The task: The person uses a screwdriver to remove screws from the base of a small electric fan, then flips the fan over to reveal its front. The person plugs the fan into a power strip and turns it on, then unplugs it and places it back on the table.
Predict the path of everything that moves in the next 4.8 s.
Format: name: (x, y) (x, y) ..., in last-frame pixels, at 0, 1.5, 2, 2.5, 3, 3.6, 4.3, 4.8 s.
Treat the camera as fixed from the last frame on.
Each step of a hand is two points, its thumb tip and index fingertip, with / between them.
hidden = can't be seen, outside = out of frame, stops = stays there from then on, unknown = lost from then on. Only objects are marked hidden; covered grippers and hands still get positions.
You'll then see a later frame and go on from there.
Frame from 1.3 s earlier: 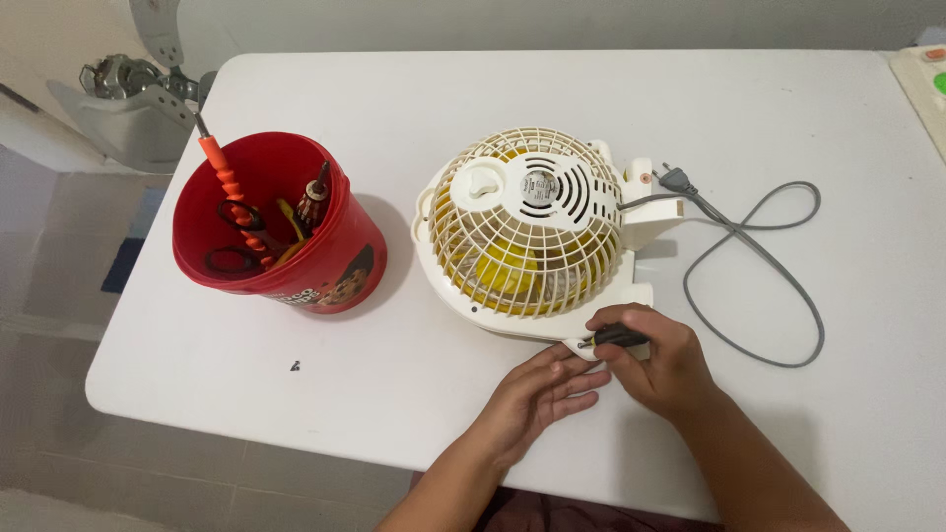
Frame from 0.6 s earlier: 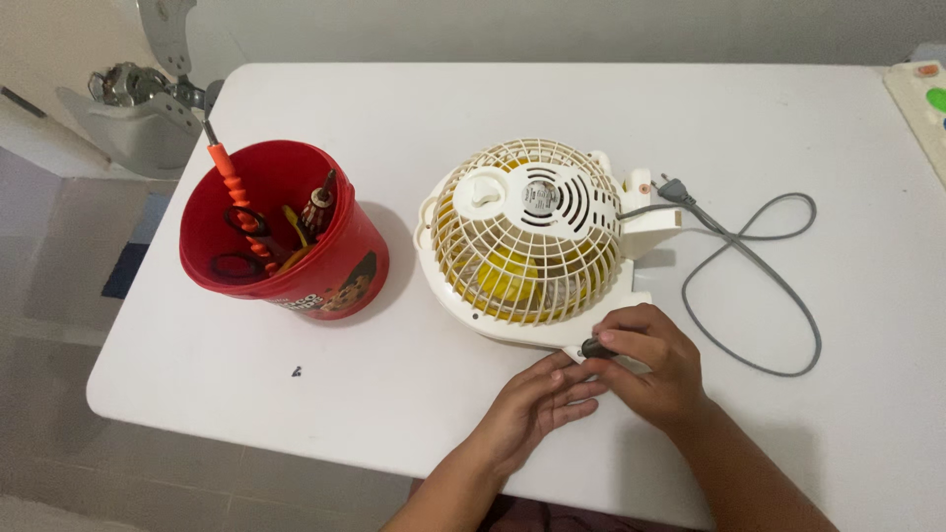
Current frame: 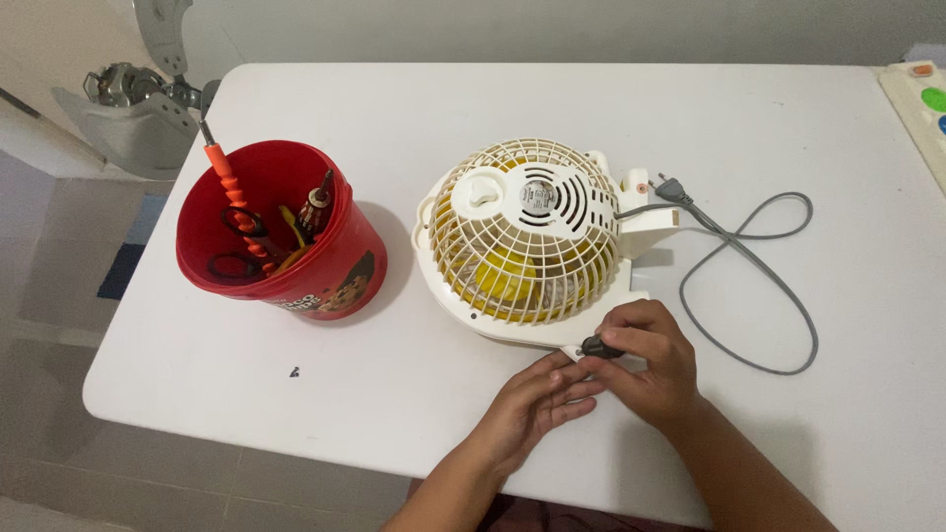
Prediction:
right hand: (581, 360)/(608, 330) (592, 356)/(605, 328) (578, 357)/(605, 334) (599, 349)/(596, 323) (589, 348)/(616, 324) (578, 344)/(617, 319) (583, 342)/(618, 323) (602, 343)/(611, 324)

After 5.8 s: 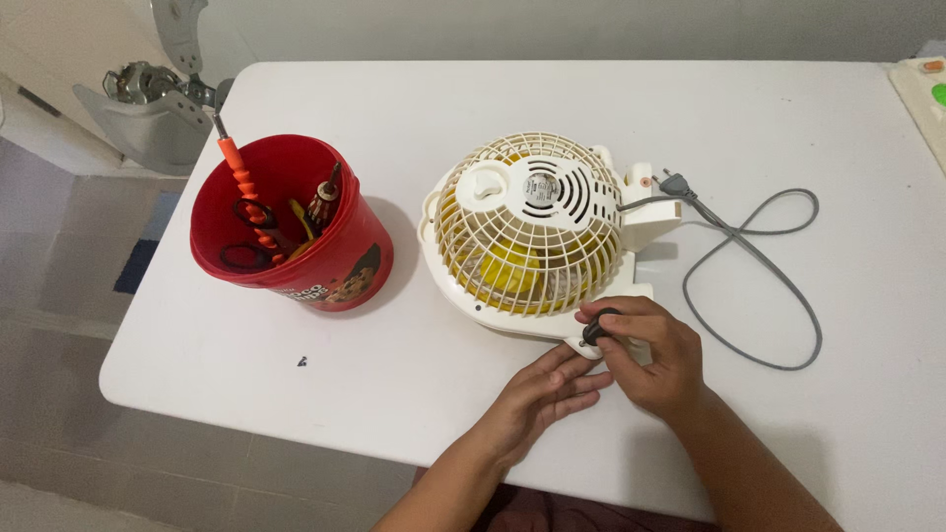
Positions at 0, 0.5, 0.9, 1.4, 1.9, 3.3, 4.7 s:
black and yellow screwdriver: (597, 328) (592, 334) (594, 334) (596, 337) (596, 335) (588, 339) (625, 321)
left hand: (560, 369)/(589, 340) (561, 369)/(588, 340) (560, 372)/(587, 341) (559, 374)/(585, 341) (559, 374)/(585, 340) (560, 374)/(587, 343) (495, 256)/(470, 198)
right hand: (600, 335)/(608, 316) (596, 338)/(601, 319) (603, 337)/(604, 318) (582, 347)/(598, 319) (602, 338)/(600, 315) (594, 346)/(593, 322) (635, 331)/(627, 300)

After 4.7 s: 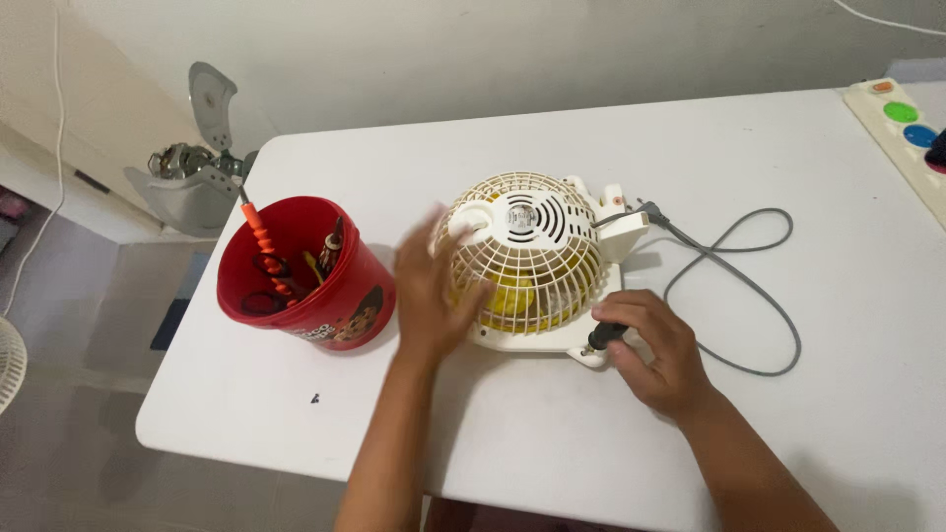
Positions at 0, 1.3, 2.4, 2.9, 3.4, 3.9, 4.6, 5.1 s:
left hand: (486, 283)/(460, 234) (465, 268)/(439, 223) stops
right hand: (615, 345)/(603, 316) (599, 353)/(587, 332) (602, 354)/(577, 331) (596, 346)/(591, 323) (574, 353)/(577, 331) (613, 356)/(596, 328) (590, 354)/(589, 339) (602, 362)/(594, 337)

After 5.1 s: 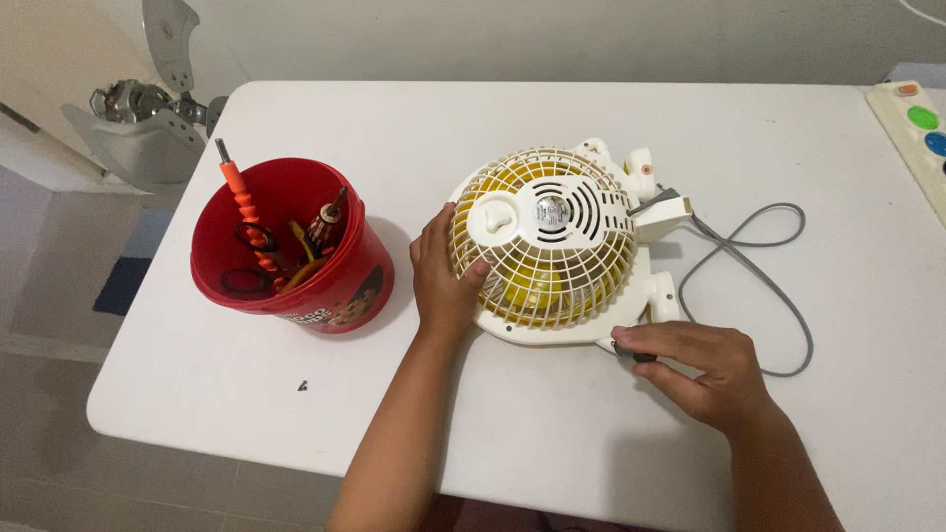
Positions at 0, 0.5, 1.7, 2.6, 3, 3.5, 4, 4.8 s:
right hand: (631, 366)/(626, 339) (611, 361)/(629, 332) (626, 356)/(635, 332) (659, 356)/(627, 320) (624, 357)/(629, 330) (656, 369)/(624, 324) (629, 352)/(627, 317) (597, 356)/(631, 331)

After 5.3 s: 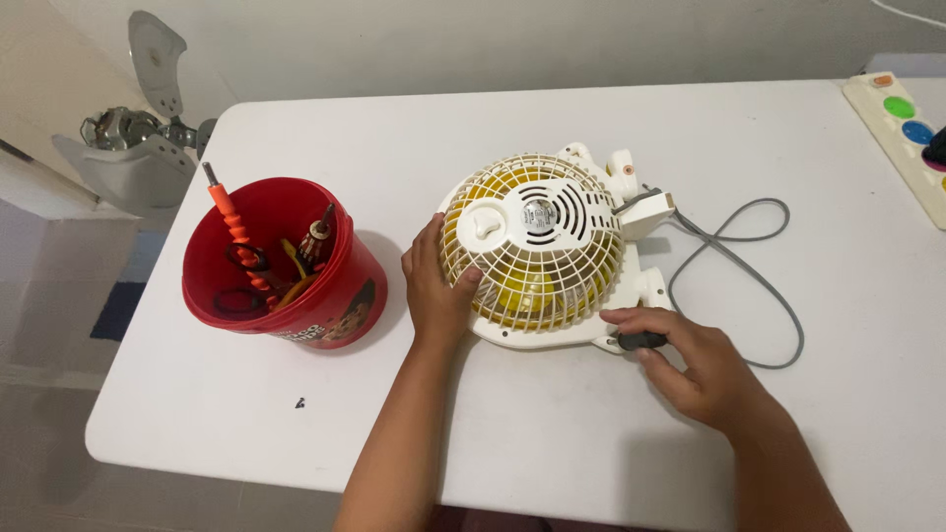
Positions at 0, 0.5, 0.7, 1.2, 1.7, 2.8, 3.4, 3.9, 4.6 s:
black and yellow screwdriver: (636, 340) (631, 341) (636, 343) (634, 340) (641, 343) (653, 343) (643, 339) (668, 304) (641, 319)
left hand: (492, 264)/(440, 215) (490, 264)/(439, 215) (494, 261)/(440, 217) (490, 265)/(441, 216) (492, 264)/(441, 217) (479, 259)/(440, 218) (584, 362)/(569, 349) (493, 290)/(491, 288) (519, 341)/(463, 221)
right hand: (642, 356)/(622, 324) (612, 357)/(635, 327) (598, 348)/(632, 325) (644, 351)/(621, 317) (612, 341)/(629, 330) (708, 330)/(687, 317) (687, 317)/(672, 308) (697, 300)/(722, 273) (659, 321)/(686, 282)

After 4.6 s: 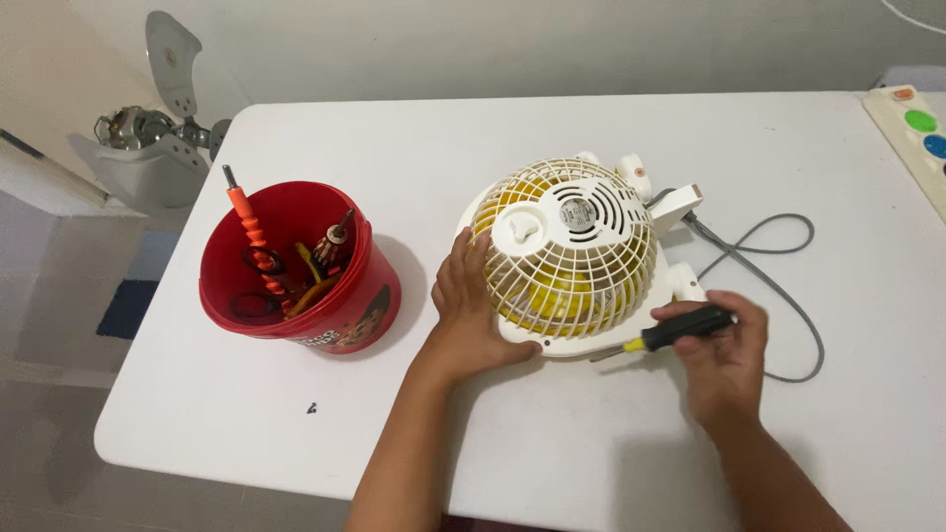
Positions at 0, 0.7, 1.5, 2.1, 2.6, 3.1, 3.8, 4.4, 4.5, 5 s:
small white electric fan with yellow blades: (565, 253) (585, 247) stops
black and yellow screwdriver: (662, 334) (604, 342) (593, 344) (592, 342) (589, 346) (593, 353) (591, 343) stops
left hand: (535, 353)/(482, 230) (559, 351)/(502, 241) (562, 350)/(503, 242) (560, 352)/(503, 243) (560, 351)/(503, 243) (560, 354)/(502, 245) (559, 350)/(506, 245) stops
right hand: (681, 336)/(710, 298) (606, 356)/(622, 331) (603, 360)/(608, 342) (600, 353)/(611, 341) (600, 354)/(606, 339) (612, 366)/(600, 343) (609, 345)/(596, 331) (574, 366)/(598, 344) (572, 371)/(600, 334) (590, 359)/(609, 341)

